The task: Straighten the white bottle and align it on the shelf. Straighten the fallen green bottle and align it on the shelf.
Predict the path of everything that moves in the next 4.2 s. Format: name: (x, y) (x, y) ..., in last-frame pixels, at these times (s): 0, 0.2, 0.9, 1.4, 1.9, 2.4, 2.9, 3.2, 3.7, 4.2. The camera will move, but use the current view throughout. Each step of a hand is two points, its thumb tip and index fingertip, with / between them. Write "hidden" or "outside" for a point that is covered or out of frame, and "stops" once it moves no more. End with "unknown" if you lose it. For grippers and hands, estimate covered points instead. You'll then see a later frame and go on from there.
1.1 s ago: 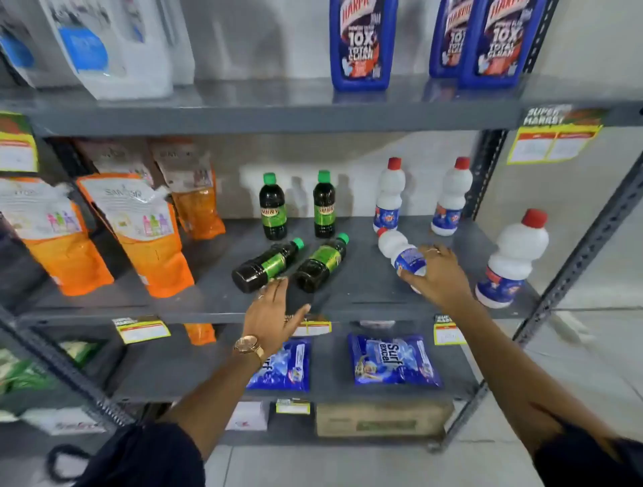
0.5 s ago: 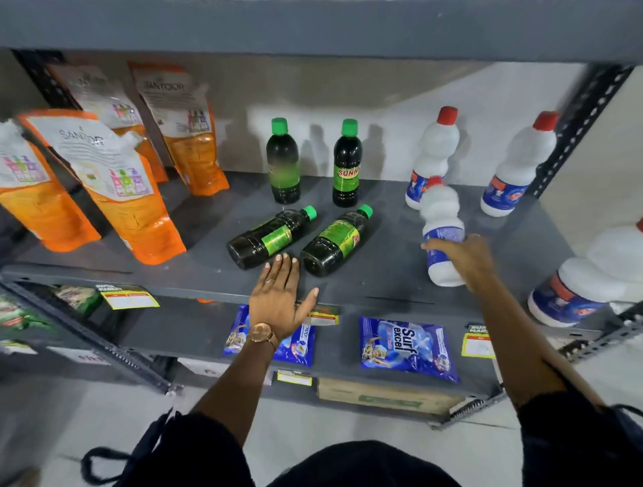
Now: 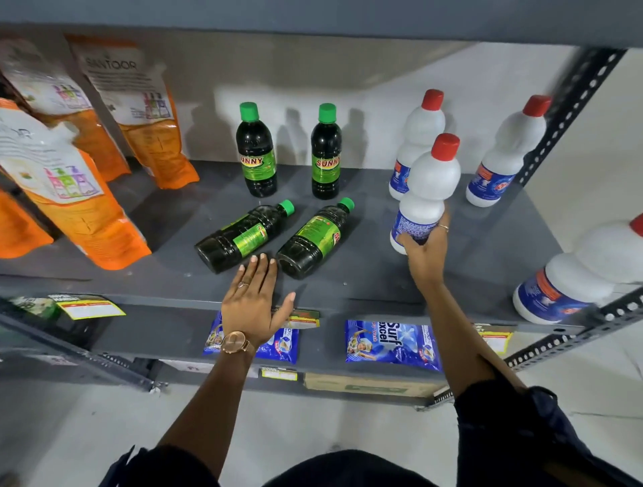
white bottle with red cap: (425, 196) (422, 194) (425, 191) (428, 191) (432, 200) (452, 261) stops
dark green bottle with green cap: (315, 239) (315, 239) (315, 239) (315, 239) (315, 239) (315, 239) (315, 239) (315, 239) (318, 233) (329, 196)
left hand: (290, 287)/(269, 268) (289, 285)/(271, 269) (290, 284)/(270, 268) (291, 285)/(271, 269) (291, 286)/(270, 268) (291, 287)/(269, 269) (289, 300)/(263, 263) (227, 284)/(184, 241) (212, 284)/(190, 243) (212, 278)/(192, 234)
right hand: (396, 234)/(427, 210) (384, 227)/(425, 214) (390, 232)/(424, 215) (389, 226)/(432, 214) (401, 244)/(426, 229) (411, 308)/(442, 287) (411, 324)/(450, 312) (321, 262)/(338, 265) (301, 230)/(328, 247) (291, 217)/(336, 201)

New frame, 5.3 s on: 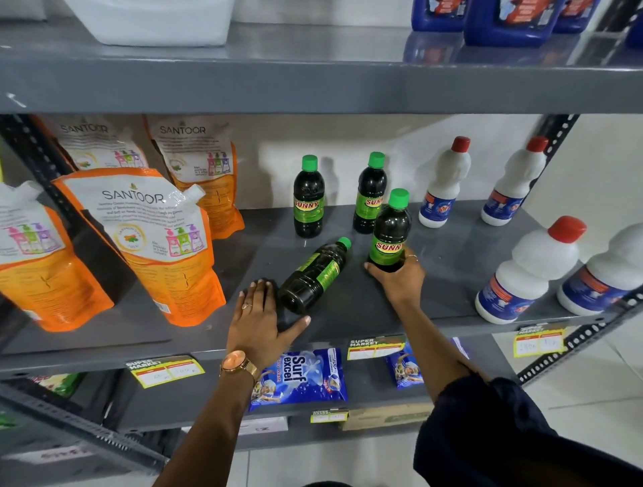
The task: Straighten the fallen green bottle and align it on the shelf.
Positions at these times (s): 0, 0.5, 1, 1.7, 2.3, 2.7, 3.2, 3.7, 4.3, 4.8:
dark green bottle with green cap: (391, 233) (426, 285) (425, 284) (425, 284) (425, 284) (425, 284) (425, 284) (425, 284) (424, 284) (419, 284)
dark green bottle with green cap: (315, 275) (315, 275) (315, 275) (324, 246) (329, 238) (328, 238) (325, 241) (322, 291) (319, 291) (316, 290)
left hand: (306, 317)/(269, 281) (306, 321)/(269, 284) (307, 323)/(272, 283) (270, 316)/(266, 291) (270, 319)/(266, 291) (271, 317)/(268, 287) (268, 318)/(266, 285) (271, 319)/(266, 287) (327, 343)/(303, 306) (332, 344)/(301, 305)
right hand: (366, 266)/(389, 250) (392, 317)/(423, 297) (406, 328)/(442, 315) (300, 251)/(328, 251) (300, 266)/(338, 251) (295, 267)/(339, 254) (298, 274)/(332, 253) (300, 339)/(326, 309) (396, 338)/(416, 308) (400, 338)/(427, 294)

